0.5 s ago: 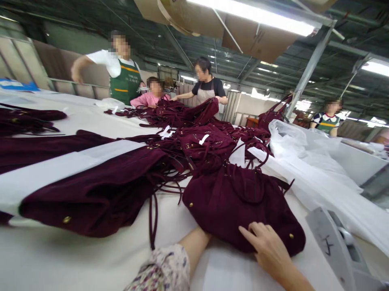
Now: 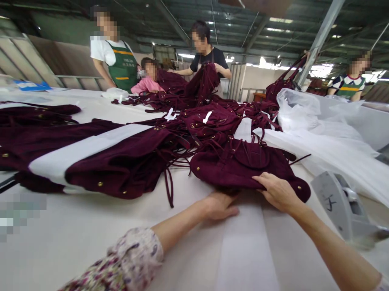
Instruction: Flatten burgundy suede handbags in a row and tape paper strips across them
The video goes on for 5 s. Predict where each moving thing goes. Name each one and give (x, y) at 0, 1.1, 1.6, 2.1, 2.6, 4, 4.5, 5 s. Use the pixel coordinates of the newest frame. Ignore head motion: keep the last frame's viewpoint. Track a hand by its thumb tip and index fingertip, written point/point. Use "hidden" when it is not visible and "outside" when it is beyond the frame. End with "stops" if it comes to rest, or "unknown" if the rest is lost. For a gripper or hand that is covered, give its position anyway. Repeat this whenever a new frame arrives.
burgundy suede handbag: (248, 170) (249, 190) (256, 190) (253, 195) (251, 194) (246, 175) (249, 174) (249, 171)
long wide white paper strip: (245, 230) (240, 255) (246, 271) (245, 127) stops
left hand: (238, 212)/(241, 194) (224, 200)/(240, 196) outside/(249, 260) outside (228, 177)/(228, 175) unknown
right hand: (259, 187)/(252, 178) (259, 239)/(248, 214) (263, 240)/(253, 218) (270, 244)/(252, 227) unknown

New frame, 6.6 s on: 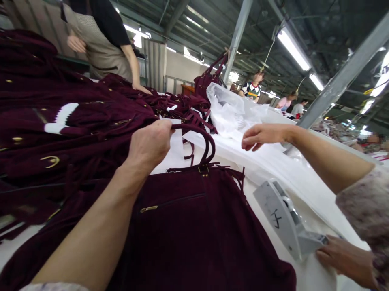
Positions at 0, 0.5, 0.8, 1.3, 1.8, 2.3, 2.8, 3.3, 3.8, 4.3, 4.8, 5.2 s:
burgundy suede handbag: (188, 230) (185, 223) (185, 220) (182, 217) (182, 218) (185, 216) (189, 217) (193, 212) (190, 210) (191, 211) (187, 213) (188, 213)
small white wrapping strip: hidden hidden hidden (252, 169) (250, 168) (249, 163) (240, 162) (217, 156) (194, 151) (194, 134) (196, 135) (199, 136)
left hand: (174, 132)/(171, 132) (173, 133)/(168, 134) (174, 132)/(169, 133) (176, 134)/(169, 136) (177, 136)/(171, 138) (174, 137)/(172, 139) (172, 138)/(172, 140) (177, 140)/(172, 140) (174, 140)/(165, 122) (180, 142)/(179, 121) (178, 134)/(181, 143) (179, 136)/(185, 130)
right hand: (241, 149)/(242, 152) (293, 198)/(289, 199) (289, 182)/(282, 177) (264, 169)/(263, 170) (255, 161)/(258, 164) (257, 161)/(258, 159) (241, 165)/(246, 168) unknown

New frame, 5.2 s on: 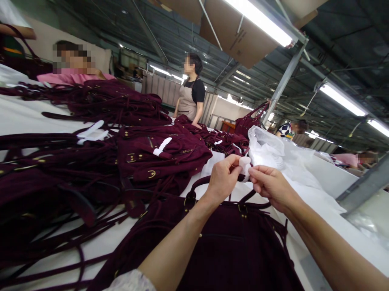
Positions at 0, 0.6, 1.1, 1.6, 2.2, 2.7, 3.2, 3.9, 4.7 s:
burgundy suede handbag: (222, 247) (221, 246) (221, 248) (222, 250) (220, 254) (220, 255) (222, 275) (222, 275) (221, 286)
long wide white paper strip: (208, 170) (208, 170) (208, 170) (208, 170) (208, 170) (211, 182) (221, 217) outside (245, 287)
small white wrapping strip: (245, 167) (243, 167) (240, 168) (244, 158) (234, 148) (223, 165) stops
left hand: (241, 168)/(245, 165) (236, 167)/(243, 166) (233, 166)/(240, 164) (232, 168)/(237, 168) (215, 190)/(219, 192) (205, 181)/(209, 180) (210, 181)/(208, 184) outside unknown
right hand: (249, 170)/(253, 179) (243, 166)/(247, 169) (242, 161)/(242, 161) (245, 149)/(246, 151) (238, 136)/(238, 136) (216, 179)/(219, 178) (227, 236)/(221, 235) outside outside

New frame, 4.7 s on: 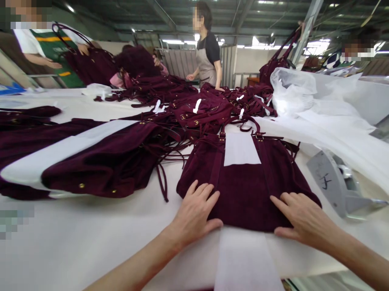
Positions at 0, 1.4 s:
burgundy suede handbag: (246, 183) (243, 174)
left hand: (222, 224)/(221, 196) (236, 169)/(230, 169)
right hand: (279, 227)/(273, 200) (269, 188)/(268, 186)

